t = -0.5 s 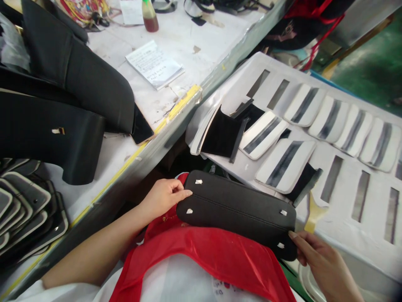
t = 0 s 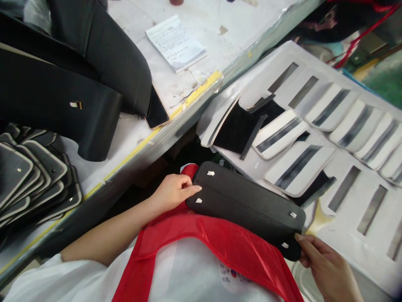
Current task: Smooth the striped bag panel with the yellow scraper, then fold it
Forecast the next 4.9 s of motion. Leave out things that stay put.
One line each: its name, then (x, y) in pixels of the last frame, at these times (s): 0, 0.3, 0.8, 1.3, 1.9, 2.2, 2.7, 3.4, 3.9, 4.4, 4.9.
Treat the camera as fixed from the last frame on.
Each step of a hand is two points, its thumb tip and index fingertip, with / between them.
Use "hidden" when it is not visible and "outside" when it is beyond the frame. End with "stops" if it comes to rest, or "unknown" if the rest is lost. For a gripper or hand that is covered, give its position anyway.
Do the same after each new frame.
black leather bag base panel with metal studs: (245, 206) (245, 206) (248, 206) (247, 205) (248, 210) (248, 215) (255, 219) (250, 217) (255, 220) (256, 216) (260, 215)
left hand: (201, 188)/(189, 195) (201, 186)/(187, 194) (203, 186)/(188, 192) (204, 184)/(187, 193) (250, 203)/(255, 184) (303, 222)/(299, 211) (306, 218)/(305, 216) (311, 223)/(309, 218) (309, 222)/(304, 214) (309, 220)/(304, 215) (316, 220)/(311, 219)
right hand: (295, 233)/(296, 249) (296, 233)/(295, 247) (297, 232)/(299, 249) (299, 232)/(301, 248) (305, 237)/(303, 250) (305, 240)/(304, 253) (306, 244)/(309, 257) (299, 264)/(293, 272) (309, 262)/(298, 276) (303, 256)/(309, 280) (301, 255)/(302, 277)

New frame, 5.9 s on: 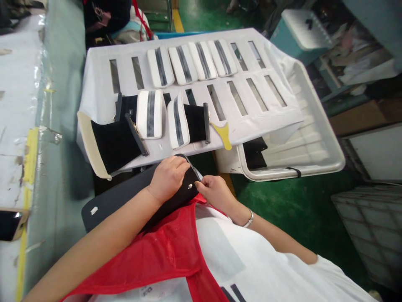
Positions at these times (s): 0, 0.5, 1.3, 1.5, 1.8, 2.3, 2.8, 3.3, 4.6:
black leather bag base panel with metal studs: (142, 196) (142, 199) (140, 198) (139, 196) (135, 200) (142, 199) (122, 211) (114, 212) (111, 215)
left hand: (186, 169)/(189, 167) (192, 181)/(195, 169) (189, 184)/(193, 173) (188, 184)/(193, 176) (150, 178)/(158, 172) (80, 229)/(86, 221) (77, 241)/(81, 239) (80, 227)/(79, 235) (91, 247)/(82, 252)
right hand: (197, 183)/(202, 193) (206, 193)/(206, 199) (197, 184)/(205, 195) (199, 178)/(205, 184) (182, 175)/(193, 170) (181, 170)/(193, 172) (134, 190)/(139, 171) (77, 210)/(84, 202) (90, 236)/(76, 223)

